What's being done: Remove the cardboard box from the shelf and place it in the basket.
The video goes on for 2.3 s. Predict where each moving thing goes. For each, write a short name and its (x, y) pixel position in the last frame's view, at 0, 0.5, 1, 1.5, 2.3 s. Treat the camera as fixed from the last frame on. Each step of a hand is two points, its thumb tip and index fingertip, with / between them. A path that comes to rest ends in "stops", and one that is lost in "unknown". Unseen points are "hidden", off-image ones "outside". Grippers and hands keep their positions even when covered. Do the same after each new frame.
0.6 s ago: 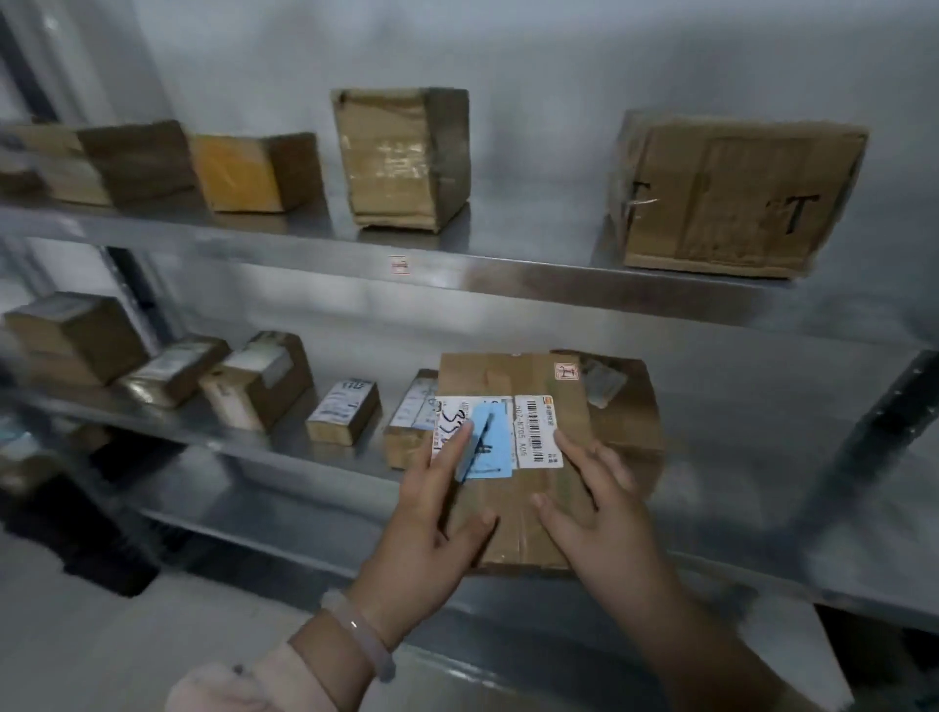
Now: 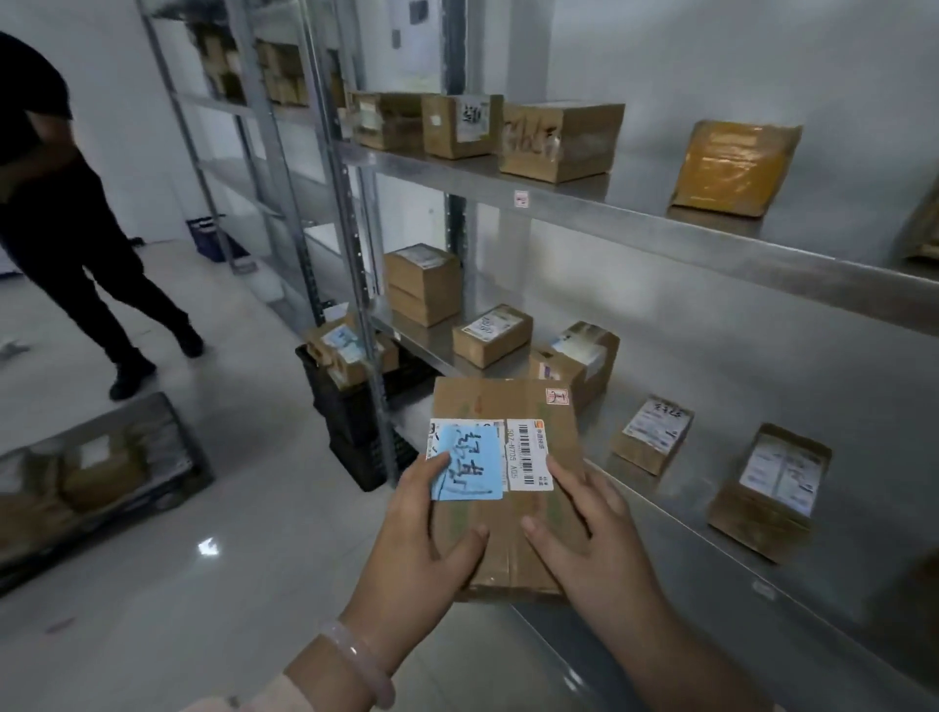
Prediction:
cardboard box with blue note and barcode label: (503, 484) (351, 353) (258, 316) (263, 300) (336, 303)
left hand: (481, 525)/(458, 453) (338, 372)/(310, 333) (245, 337)/(228, 304) (249, 309)/(246, 291) (318, 309)/(332, 296)
right hand: (521, 522)/(542, 457) (367, 367)/(377, 328) (270, 318)/(284, 295) (279, 310)/(282, 289) (331, 315)/(340, 301)

